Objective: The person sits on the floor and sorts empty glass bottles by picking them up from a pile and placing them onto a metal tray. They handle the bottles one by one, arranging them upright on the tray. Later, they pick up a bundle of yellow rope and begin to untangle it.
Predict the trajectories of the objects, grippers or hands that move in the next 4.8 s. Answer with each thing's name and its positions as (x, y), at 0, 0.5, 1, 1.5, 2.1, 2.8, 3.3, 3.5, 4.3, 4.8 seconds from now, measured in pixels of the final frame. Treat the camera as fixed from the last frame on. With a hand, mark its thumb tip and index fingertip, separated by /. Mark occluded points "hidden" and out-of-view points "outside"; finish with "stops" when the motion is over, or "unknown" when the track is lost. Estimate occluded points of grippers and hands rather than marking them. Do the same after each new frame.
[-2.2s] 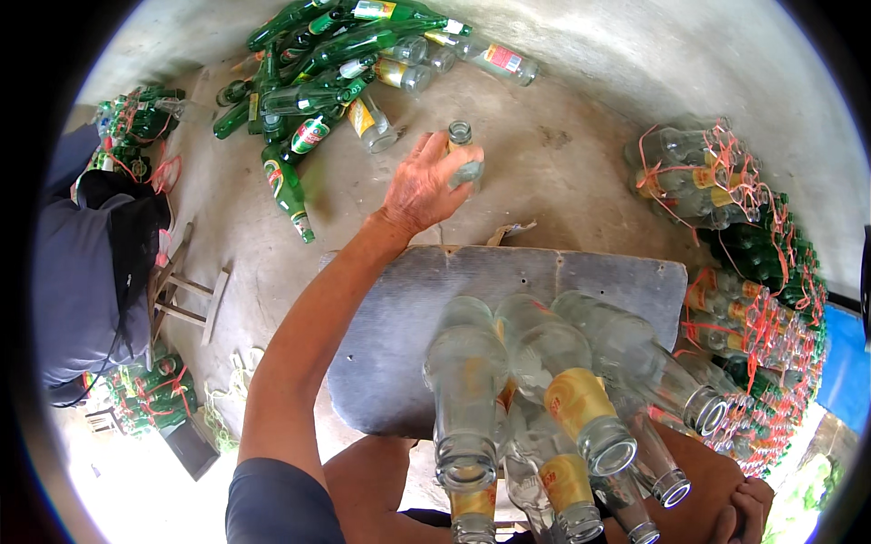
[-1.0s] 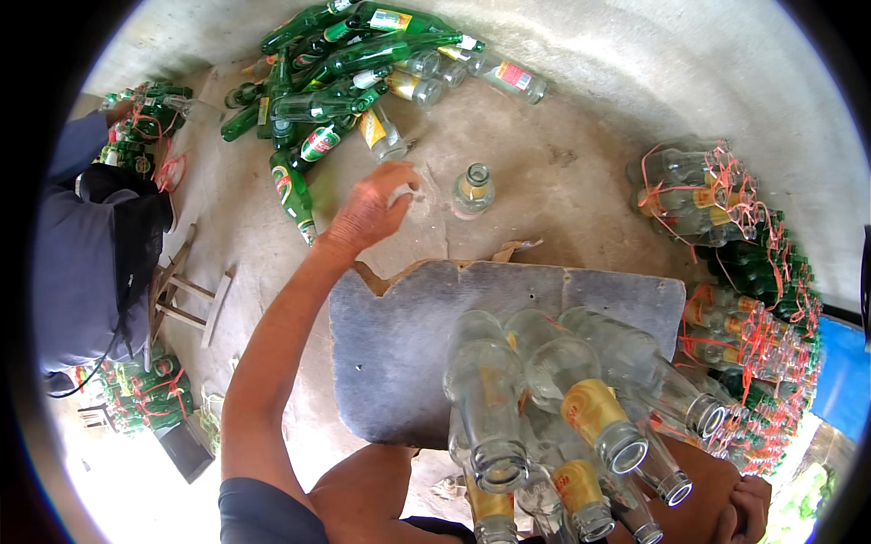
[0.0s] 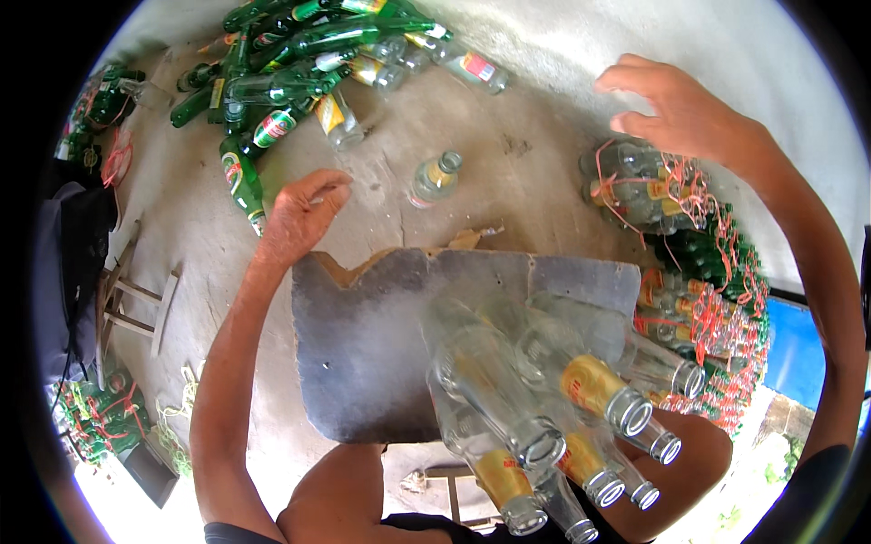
clear glass bottle with red and gold label: (472, 67) (472, 67) (472, 67) (468, 66) (468, 66) (460, 69) (460, 76) (463, 79) (464, 84) (466, 99)
left hand: (346, 191)/(351, 182) (357, 190)/(363, 177) (386, 198)/(391, 171) (397, 204)/(406, 169) (406, 208)/(412, 167) (413, 211)/(413, 173) (411, 213)/(415, 171) (363, 182)/(354, 154) (324, 166)/(320, 156) (322, 205)/(319, 191)
right hand: (625, 123)/(608, 93) (548, 98)/(524, 73) (511, 89)/(498, 63) (500, 101)/(498, 69) (495, 104)/(499, 71) (490, 106)/(499, 79) (484, 108)/(493, 84) (485, 111)/(495, 90) (477, 124)/(492, 103) (482, 139)/(496, 126)

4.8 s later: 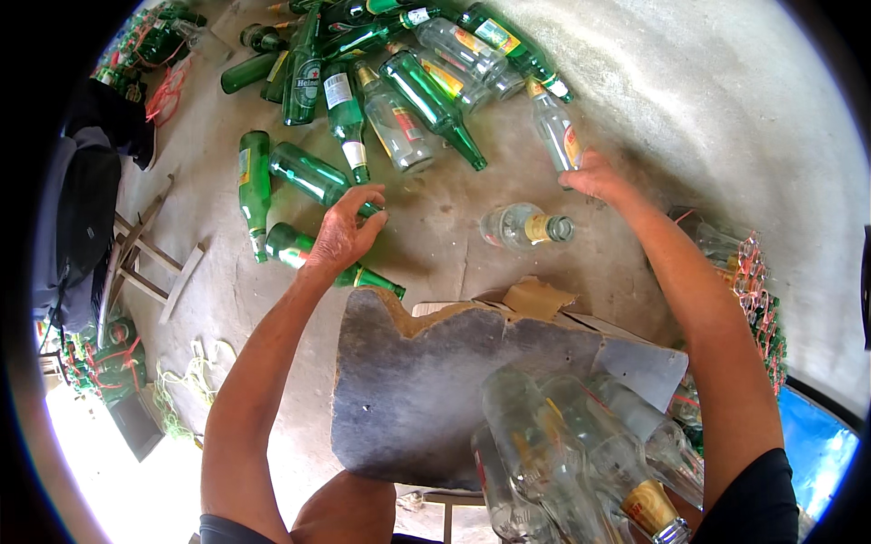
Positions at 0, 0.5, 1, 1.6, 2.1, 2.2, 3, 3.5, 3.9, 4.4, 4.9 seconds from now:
clear glass bottle with red and gold label: (557, 132) (581, 182) (640, 236) (796, 345) hidden outside outside outside outside (484, 507) (485, 492)
left hand: (382, 216)/(382, 199) (378, 220)/(382, 205) (356, 221)/(359, 206) (337, 254)/(338, 233) unknown
right hand: (564, 180)/(579, 168) (596, 227)/(603, 213) (682, 265)/(665, 258) (801, 412)/(776, 391) unknown

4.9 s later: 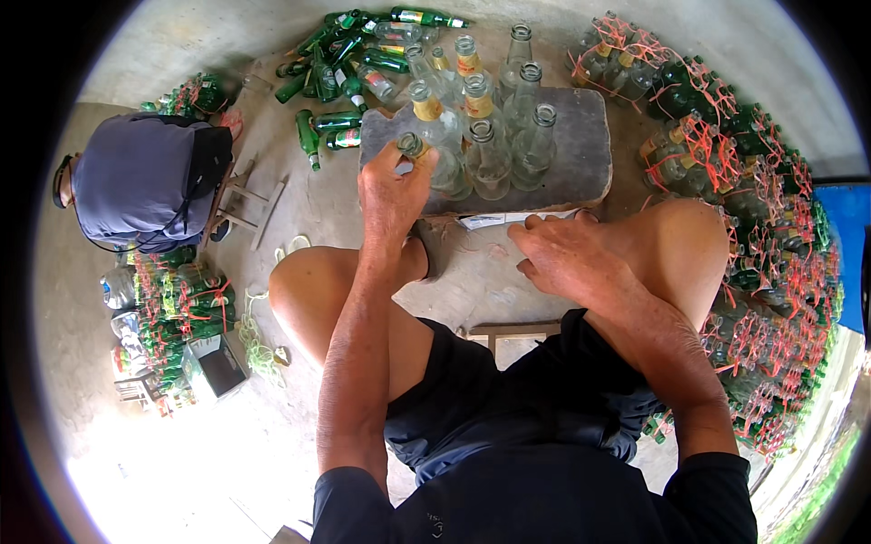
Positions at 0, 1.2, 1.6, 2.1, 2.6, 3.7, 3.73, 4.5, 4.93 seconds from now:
clear glass bottle with gold neck label: (441, 67) (441, 67) (441, 67) (441, 67) (441, 67) (441, 67) (441, 67) (445, 76) (402, 55)
clear glass bottle with red and gold label: (440, 166) (438, 162) (442, 141) (446, 150) (445, 162) (437, 160) stops
left hand: (429, 155)/(424, 149) (442, 152)/(428, 144) (452, 155)/(431, 143) (447, 171)/(424, 147) (438, 186)/(416, 162) (350, 122)/(348, 117) (353, 117)/(351, 113) (449, 64)/(443, 60) (392, 37)/(384, 37)
right hand: (533, 264)/(529, 243) (534, 258)/(531, 236) (546, 247)/(535, 223) (597, 198)/(585, 176) (676, 208)/(680, 185) (672, 211)/(674, 204) (673, 209)/(674, 203) (673, 194)/(680, 192) (672, 210)/(677, 202)

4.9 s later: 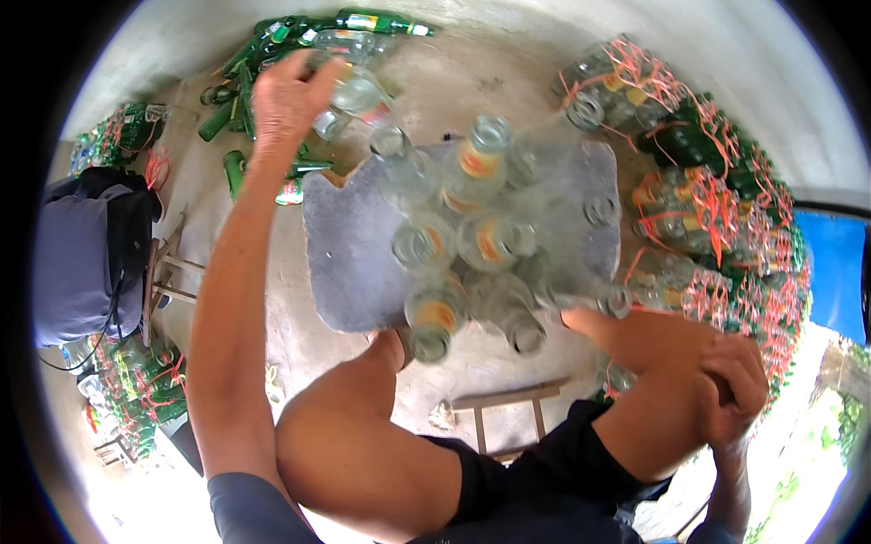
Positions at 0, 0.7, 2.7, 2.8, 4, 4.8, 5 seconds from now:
clear glass bottle with gold neck label: (354, 92) (243, 405) hidden hidden (539, 331) stops
bundle of yellow rope: (271, 381) (271, 381) (271, 381) (271, 381) (271, 381) (253, 371) (258, 388)
left hand: (339, 65)/(326, 63) (148, 413)/(150, 394) (559, 330)/(555, 319) (558, 331)/(554, 319) (308, 403)/(294, 395) (313, 389)/(303, 377) (323, 397)/(316, 386)
right hand: (708, 376)/(715, 367) (702, 387)/(715, 382) (715, 366)/(718, 358) (715, 366)/(717, 357) (723, 332)/(725, 312) (738, 315)/(739, 300) (729, 315)/(732, 298)

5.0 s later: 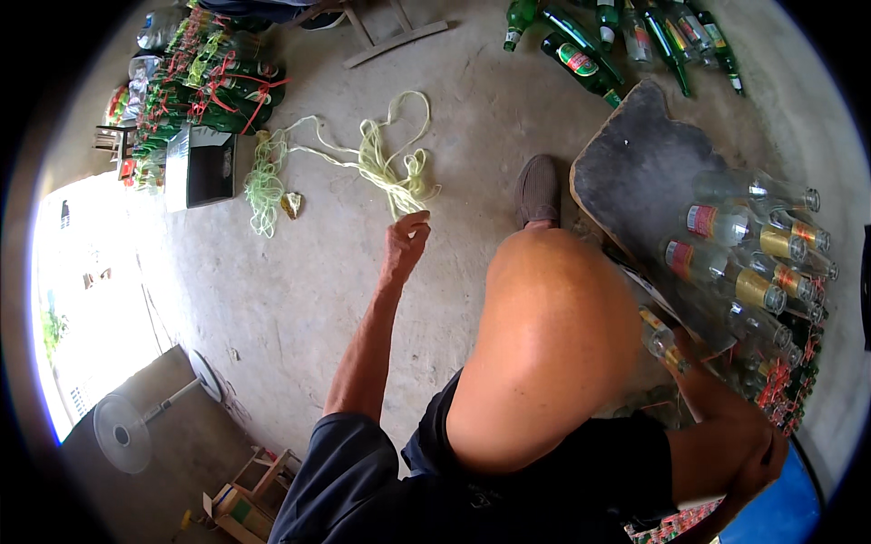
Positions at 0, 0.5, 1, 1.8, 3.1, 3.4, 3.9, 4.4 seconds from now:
bundle of yellow rope: (391, 166) (456, 290) (398, 407) (473, 510) (761, 515) (750, 521) (727, 524) (695, 502)
left hand: (418, 232)/(418, 217) (421, 291)/(421, 285) (270, 382)/(261, 362) unknown
right hand: (770, 429)/(775, 422) (764, 433)/(766, 428) (766, 442)/(774, 430) (506, 420)/(538, 372) unknown

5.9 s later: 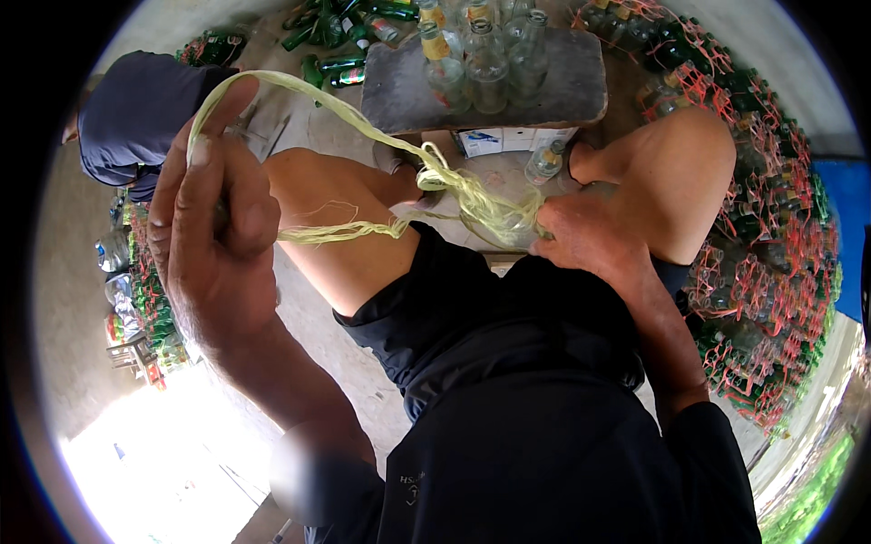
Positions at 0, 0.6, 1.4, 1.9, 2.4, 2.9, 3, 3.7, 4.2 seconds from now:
bundle of yellow rope: (465, 197) (429, 181) (454, 172) (482, 181) (481, 163) (490, 144) (493, 144) (488, 173) (491, 185)
left hand: (192, 144)/(235, 87) (261, 184)/(296, 132) (400, 240)/(422, 205) (508, 293)/(525, 277) (503, 246)/(519, 238) (495, 173)/(483, 158) (494, 176)/(488, 166) (440, 159)/(442, 143) (454, 164)/(459, 148)
right hand: (539, 242)/(554, 226) (496, 202)/(501, 166) (466, 121)/(459, 130) (492, 94)/(470, 109) (544, 73)/(503, 87) (562, 78)/(517, 86) (566, 81)/(522, 88) (573, 147)/(544, 145) (512, 195)/(503, 185)

